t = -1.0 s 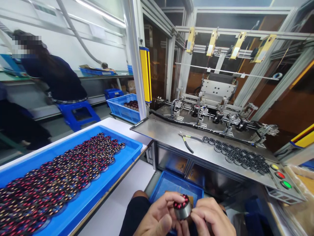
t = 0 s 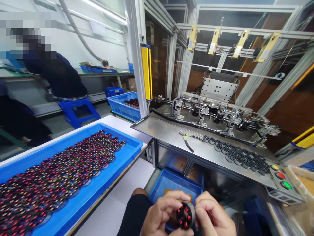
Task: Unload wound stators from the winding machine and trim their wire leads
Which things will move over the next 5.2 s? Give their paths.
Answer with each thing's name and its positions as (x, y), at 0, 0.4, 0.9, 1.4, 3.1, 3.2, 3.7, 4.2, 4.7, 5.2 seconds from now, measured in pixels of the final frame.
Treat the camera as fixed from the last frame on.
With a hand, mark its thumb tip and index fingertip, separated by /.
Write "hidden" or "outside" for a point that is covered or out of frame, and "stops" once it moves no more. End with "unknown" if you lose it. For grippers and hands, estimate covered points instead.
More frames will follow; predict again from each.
wound stator with red wire: (185, 215) (187, 216) (187, 216) (191, 219) (188, 211) (187, 215) (192, 211) (189, 195) (191, 199) (197, 214)
left hand: outside/(180, 207) (188, 234)/(184, 204) outside/(184, 209) (188, 227)/(194, 208) (181, 228)/(190, 201) (171, 225)/(181, 192) (188, 219)/(197, 202) (188, 208)/(184, 193) (191, 217)/(186, 204) outside/(199, 202)

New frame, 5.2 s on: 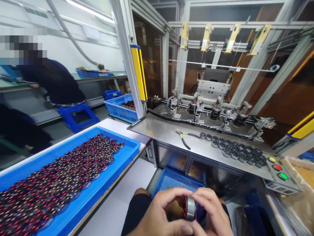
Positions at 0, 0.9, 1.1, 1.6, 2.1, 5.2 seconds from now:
wound stator with red wire: (189, 208) (187, 207) (191, 221) (181, 211) (155, 191) (175, 200)
left hand: (192, 232)/(192, 197) (184, 217)/(193, 198) (187, 233)/(197, 210) (175, 216)/(187, 202) (157, 202)/(159, 183) (173, 202)/(177, 195)
right hand: (191, 216)/(193, 198) (215, 202)/(214, 204) (200, 212)/(203, 221) (187, 217)/(188, 217) (180, 142)/(182, 133) unknown

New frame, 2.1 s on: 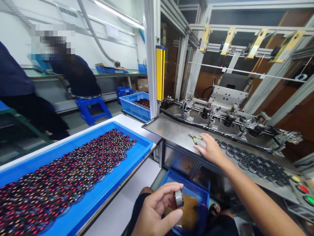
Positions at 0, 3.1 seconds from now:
wound stator with red wire: (178, 199) (202, 214)
left hand: (181, 212)/(181, 190) (201, 217)/(204, 209)

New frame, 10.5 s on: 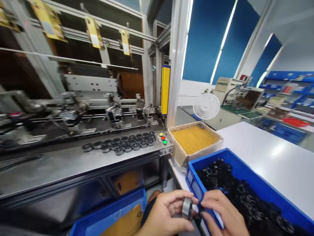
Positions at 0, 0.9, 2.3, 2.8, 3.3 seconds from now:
steel stator core: (187, 208) (193, 224) hidden (183, 204) (192, 217)
black plastic insulator cap: (201, 209) (199, 227) hidden (179, 205) (188, 217)
black plastic insulator cap: hidden hidden hidden (219, 178) (198, 219)
left hand: outside/(192, 199) outside/(200, 212) unknown
right hand: (208, 215)/(202, 212) (207, 233)/(200, 221) (227, 176)/(228, 176) (218, 181)/(216, 177) (207, 224)/(202, 225)

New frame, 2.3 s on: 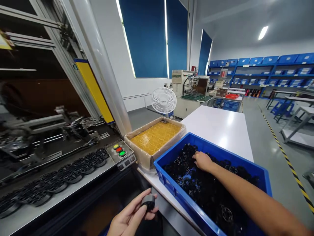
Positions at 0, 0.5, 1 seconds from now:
steel stator core: hidden (139, 210) (146, 219)
black plastic insulator cap: hidden (134, 214) (141, 222)
black plastic insulator cap: hidden (178, 161) (152, 216)
right hand: (188, 156)/(189, 155) (178, 165)/(176, 162) (163, 213)/(154, 220)

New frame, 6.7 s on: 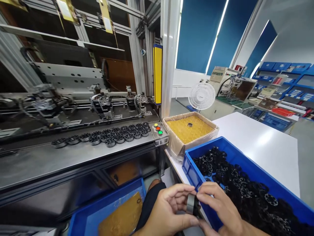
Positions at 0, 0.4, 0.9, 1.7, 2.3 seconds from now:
steel stator core: (191, 203) (190, 200) (187, 195) (184, 188) (191, 194)
black plastic insulator cap: (197, 206) (195, 202) (189, 197) (181, 189) (186, 194)
black plastic insulator cap: hidden hidden hidden (210, 181) (196, 196)
left hand: (200, 231)/(196, 193) (195, 220)/(195, 190) unknown
right hand: (206, 212)/(197, 200) (203, 206)/(196, 195) (207, 168)/(207, 166) (208, 178)/(206, 178) (206, 199)/(200, 192)

